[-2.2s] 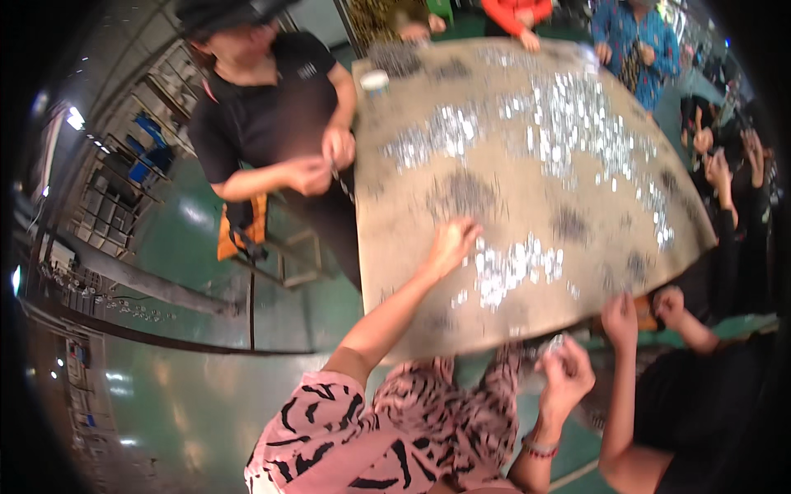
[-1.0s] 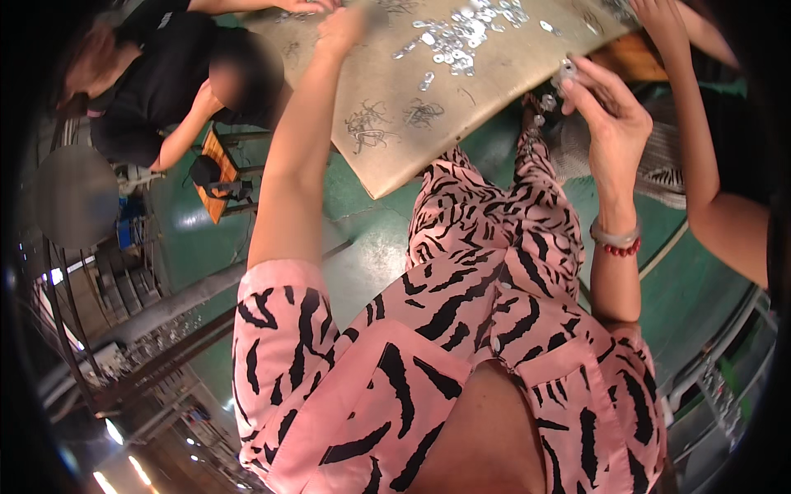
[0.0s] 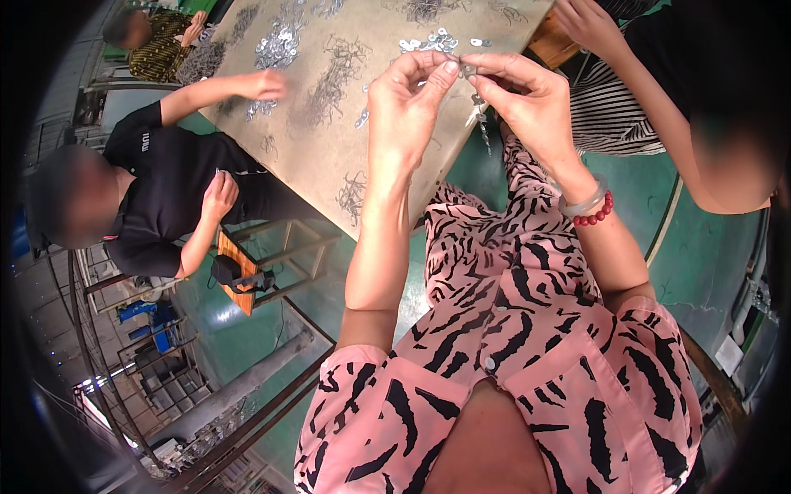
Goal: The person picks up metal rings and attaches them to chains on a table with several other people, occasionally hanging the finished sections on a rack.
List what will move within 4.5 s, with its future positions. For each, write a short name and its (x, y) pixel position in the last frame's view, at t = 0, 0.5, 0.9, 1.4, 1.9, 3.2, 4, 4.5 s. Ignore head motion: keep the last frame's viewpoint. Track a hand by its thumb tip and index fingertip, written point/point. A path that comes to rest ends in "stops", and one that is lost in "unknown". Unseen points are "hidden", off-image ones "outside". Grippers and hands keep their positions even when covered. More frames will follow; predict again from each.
chain of metal tabs and wire hooks: (477, 101) (486, 120) (491, 111) (490, 142) (501, 93) (462, 120) (497, 131) (714, 210)
left hand: (459, 68)/(454, 63) (474, 92)/(477, 91) (476, 102)/(478, 95) (477, 139)/(480, 135) (494, 114)/(489, 107) (327, 110)/(325, 108) (483, 81)/(479, 71) (637, 112)/(639, 87)
right hand: (480, 81)/(469, 57) (495, 107)/(489, 91) (511, 85)/(505, 69) (494, 40)/(487, 37) (502, 88)/(495, 62) (475, 113)/(463, 87) (506, 105)/(498, 80) unknown

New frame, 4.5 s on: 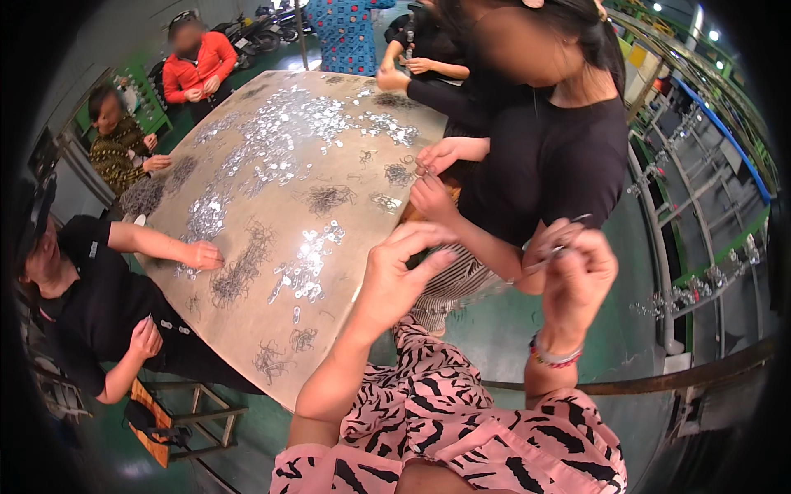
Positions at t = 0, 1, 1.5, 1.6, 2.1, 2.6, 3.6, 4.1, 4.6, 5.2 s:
chain of metal tabs and wire hooks: (494, 287) (675, 265) hidden hidden hidden hidden hidden hidden hidden hidden
left hand: (451, 258)/(452, 241) (370, 310)/(374, 305) (375, 313)/(379, 308) (375, 313)/(378, 308) (415, 342)/(405, 334) (242, 295)/(239, 295) (293, 328)/(291, 322) (317, 324)/(315, 323) (450, 375)/(447, 367) (376, 360)/(368, 357)

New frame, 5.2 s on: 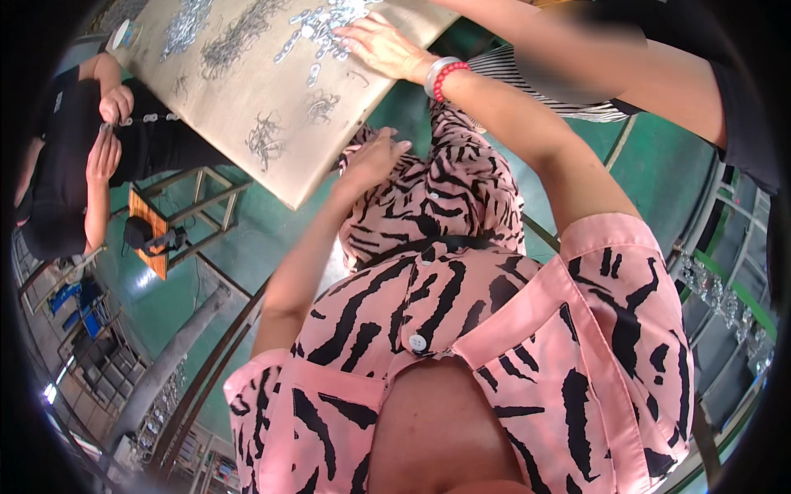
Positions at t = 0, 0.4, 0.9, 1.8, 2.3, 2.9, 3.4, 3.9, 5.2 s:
left hand: (412, 148)/(402, 140) (456, 192)/(447, 182) (320, 108)/(312, 104) (230, 71)/(233, 74) (244, 49)/(246, 55) (311, 95)/(314, 95) (483, 241)/(487, 240) (477, 186)/(482, 195) (379, 107)/(382, 115)
right hand: (346, 43)/(335, 31) (355, 61)/(344, 48) (367, 42)/(364, 37) (373, 31)/(365, 15) (404, 23)/(400, 15) (620, 112)/(633, 80) (585, 35)/(617, 23) (599, 85)/(614, 69) (600, 220)/(587, 186)

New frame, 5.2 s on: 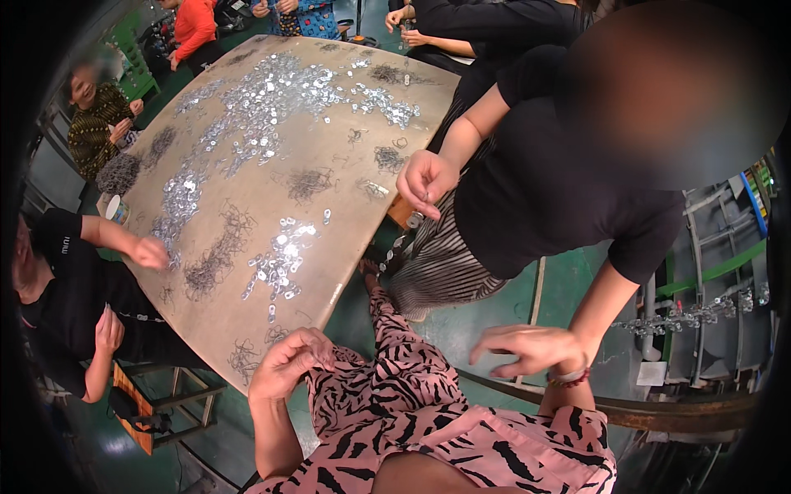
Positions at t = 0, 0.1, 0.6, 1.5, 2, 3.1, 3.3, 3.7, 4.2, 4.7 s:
chain of metal tabs and wire hooks: hidden hidden (315, 291) (304, 300) (303, 291) (334, 292) (334, 303) (342, 312) (335, 316) (330, 319)
silver metal tab: hidden hidden hidden (310, 231) (305, 255) hidden hidden hidden hidden hidden
left hand: (313, 357)/(317, 360) (310, 349)/(316, 349) (294, 304)/(296, 301) (295, 299)/(296, 295) (299, 301)/(300, 297) (232, 278)/(227, 273) (226, 286)/(224, 279) (236, 283)/(236, 277) (328, 315)/(329, 310) (322, 322)/(324, 318)
right hand: (490, 375)/(470, 358) (443, 371)/(429, 362) (331, 298)/(322, 286) (317, 240)/(315, 230) (312, 265)/(304, 248) (338, 294)/(333, 279) (339, 303)/(333, 289) (345, 313)/(340, 297) (341, 319)/(336, 306) (348, 291)/(342, 275)

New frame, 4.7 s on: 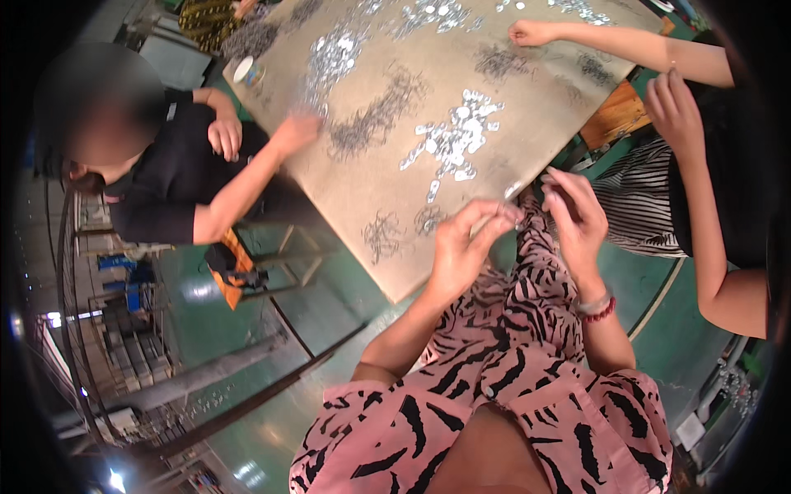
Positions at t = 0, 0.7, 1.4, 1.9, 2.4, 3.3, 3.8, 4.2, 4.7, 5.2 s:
chain of metal tabs and wire hooks: (517, 220) (519, 217) (535, 200) (535, 197) (544, 214) (534, 208) (537, 209) (535, 214) (523, 217) (520, 206)
silver metal tab: hidden (514, 115) (537, 171) hidden hidden hidden hidden hidden hidden hidden
left hand: (506, 220)/(509, 216) (520, 211)/(521, 204) (533, 210)/(528, 205) (393, 133)/(387, 134) (352, 118)/(352, 116) (529, 200)/(532, 196) (533, 195)/(536, 195) (524, 206)/(525, 200) (515, 217)/(513, 212) (516, 207)/(512, 199)
right hand: (542, 195)/(543, 174) (525, 123)/(518, 102) (541, 187)/(541, 163) (538, 200)/(540, 175) (538, 207)/(538, 185) (540, 216)/(542, 198) (546, 217)/(551, 202) (544, 179)/(540, 162) (491, 127)/(489, 120) (500, 136)/(493, 115)

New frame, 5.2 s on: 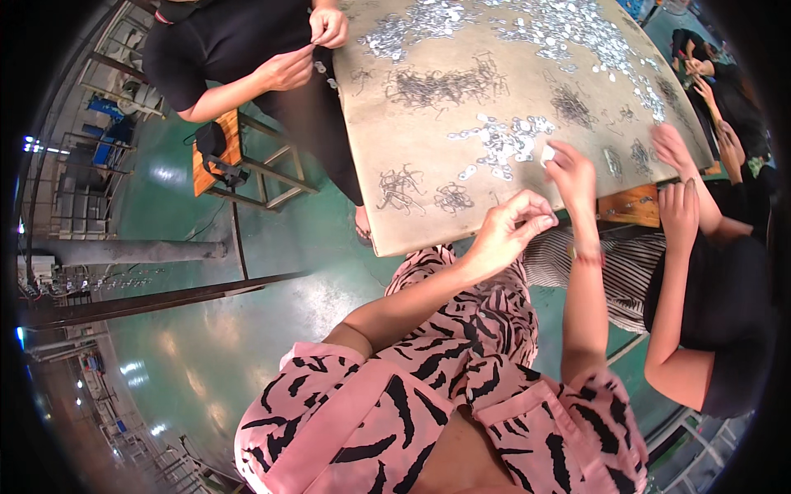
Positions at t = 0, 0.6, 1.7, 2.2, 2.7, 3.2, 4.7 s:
chain of metal tabs and wire hooks: (552, 222) (573, 218) (551, 225) (540, 221) (539, 239) (566, 217) (576, 236)
silver metal tab: (548, 154) (582, 207) hidden hidden hidden hidden hidden
silver metal tab: hidden hidden hidden hidden (517, 164) (577, 196) hidden
left hand: (549, 220)/(548, 213) (557, 212)/(552, 200) (547, 221)/(550, 215) (538, 223)/(537, 218) (533, 237)/(535, 233) (556, 226)/(553, 218) (445, 102)/(441, 96)
right hand: (552, 163)/(554, 144) (577, 216)/(587, 196) (548, 234)/(572, 209) (555, 236)/(574, 213) (528, 166)/(525, 163) (577, 203)/(585, 181) (579, 235)/(586, 218)

